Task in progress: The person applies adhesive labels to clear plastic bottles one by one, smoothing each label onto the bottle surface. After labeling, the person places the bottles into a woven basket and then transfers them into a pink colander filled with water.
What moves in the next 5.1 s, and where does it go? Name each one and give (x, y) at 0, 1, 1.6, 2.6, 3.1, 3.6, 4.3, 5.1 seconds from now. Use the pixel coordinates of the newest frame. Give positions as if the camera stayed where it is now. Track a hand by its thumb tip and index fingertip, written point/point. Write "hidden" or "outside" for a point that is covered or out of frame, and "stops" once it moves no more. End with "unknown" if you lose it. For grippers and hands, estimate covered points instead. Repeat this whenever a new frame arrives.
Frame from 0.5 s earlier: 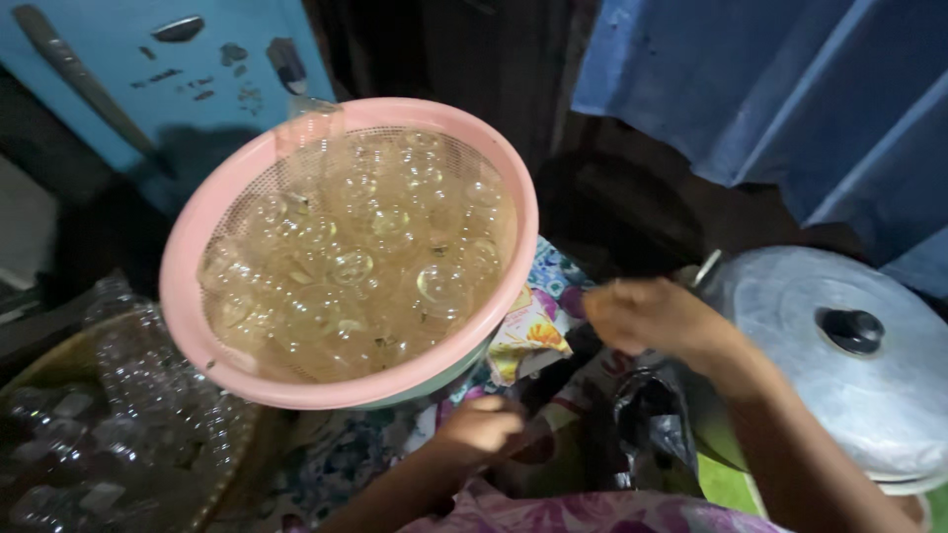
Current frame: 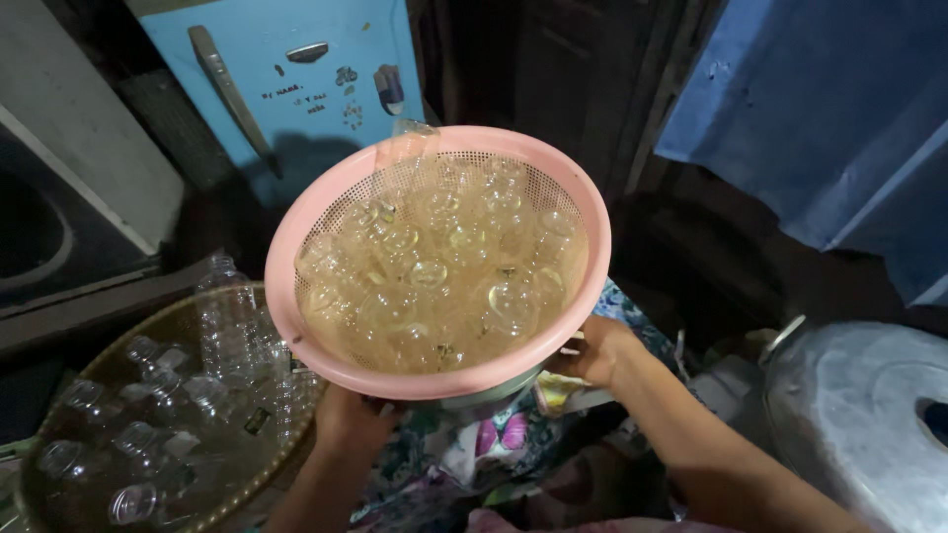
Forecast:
pink colander of clear bottles: (438, 262) (471, 257) (474, 261) (452, 268) (465, 273) (850, 397) stops
woven basket of clear bottles: (175, 415) (141, 467) (191, 445) (168, 446) (168, 446) (168, 446) (168, 446) hidden
black plastic bag: (685, 483) (685, 483) (685, 483) (685, 483) (685, 483) (685, 483) (680, 515) outside
left hand: (387, 385)/(381, 352) (276, 427)/(310, 416) (277, 466)/(288, 444) (328, 332)/(343, 334) (390, 343)/(394, 346) (398, 378)/(409, 378) (694, 515)/(659, 418) outside
right hand: (564, 315)/(553, 319) (593, 314)/(574, 316) (603, 334)/(587, 342) (647, 224)/(629, 237) (615, 254)/(621, 249) (664, 325)/(650, 314) outside outside

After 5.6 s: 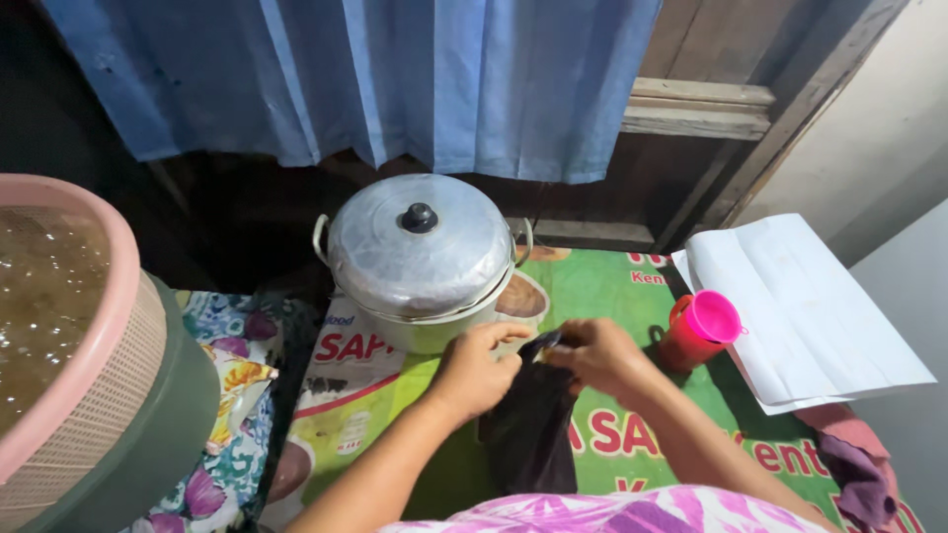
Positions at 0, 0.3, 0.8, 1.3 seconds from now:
black plastic bag: (533, 419) (552, 362) (551, 251) (537, 257)
left hand: (512, 357)/(522, 338) (490, 352)/(496, 340) (455, 337)/(456, 327) (453, 336)/(454, 327)
right hand: (549, 356)/(549, 346) (576, 294)/(581, 288) (563, 197)/(567, 190) (539, 210)/(543, 202)

